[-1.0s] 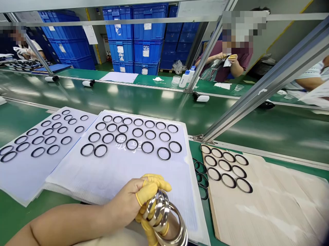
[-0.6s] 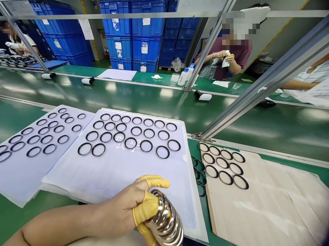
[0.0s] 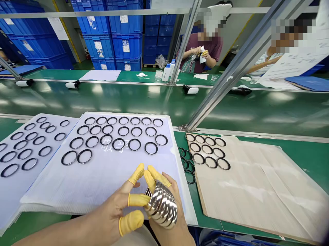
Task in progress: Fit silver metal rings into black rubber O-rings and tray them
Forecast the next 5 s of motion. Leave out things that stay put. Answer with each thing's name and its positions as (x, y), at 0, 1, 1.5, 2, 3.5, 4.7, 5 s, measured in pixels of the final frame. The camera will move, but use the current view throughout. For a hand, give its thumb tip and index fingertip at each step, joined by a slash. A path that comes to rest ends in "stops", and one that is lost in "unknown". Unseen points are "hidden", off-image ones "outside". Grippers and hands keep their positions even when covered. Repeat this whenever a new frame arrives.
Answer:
stack of silver metal rings: (162, 205) (161, 207) (150, 197) (146, 201) (142, 212) (153, 210) (155, 208)
left hand: (146, 216)/(158, 207) (164, 220)/(157, 222) (151, 208)/(144, 214) (145, 204)/(142, 215) (112, 243)/(122, 241) (131, 228)/(156, 241) (134, 226)/(153, 225)
right hand: (147, 197)/(145, 181) (132, 222)/(127, 214) (156, 225)/(142, 195) (158, 206)/(143, 201) (126, 241)/(124, 219) (140, 231)/(136, 188) (141, 234)/(141, 188)

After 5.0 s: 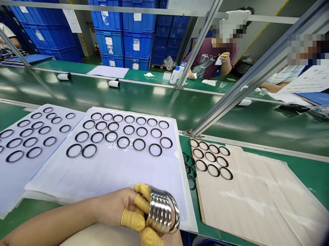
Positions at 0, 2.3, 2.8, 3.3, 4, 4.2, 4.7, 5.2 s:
stack of silver metal rings: (162, 211) (154, 210) (143, 202) (142, 197) (144, 197) (142, 199) (141, 208) (153, 213)
left hand: (143, 228)/(159, 228) (137, 208)/(143, 213) (136, 193)/(135, 209) (134, 190)/(139, 203) (126, 186)/(124, 198) (128, 193)/(121, 201) outside/(120, 242) outside

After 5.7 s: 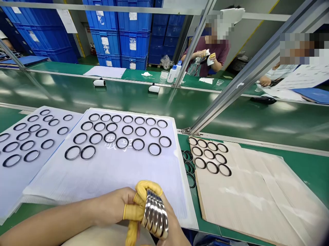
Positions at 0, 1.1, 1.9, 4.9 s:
stack of silver metal rings: (155, 215) (140, 210) (148, 211) (65, 179)
left hand: (153, 217)/(149, 229) (117, 238)/(124, 229) (145, 204)/(140, 212) (37, 182)/(45, 182)
right hand: outside/(139, 185) (141, 245)/(125, 226) unknown

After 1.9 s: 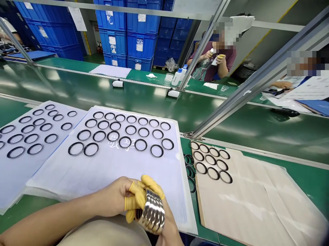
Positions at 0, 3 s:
stack of silver metal rings: (152, 212) (70, 174)
left hand: (149, 205)/(143, 213) (43, 175)/(50, 176)

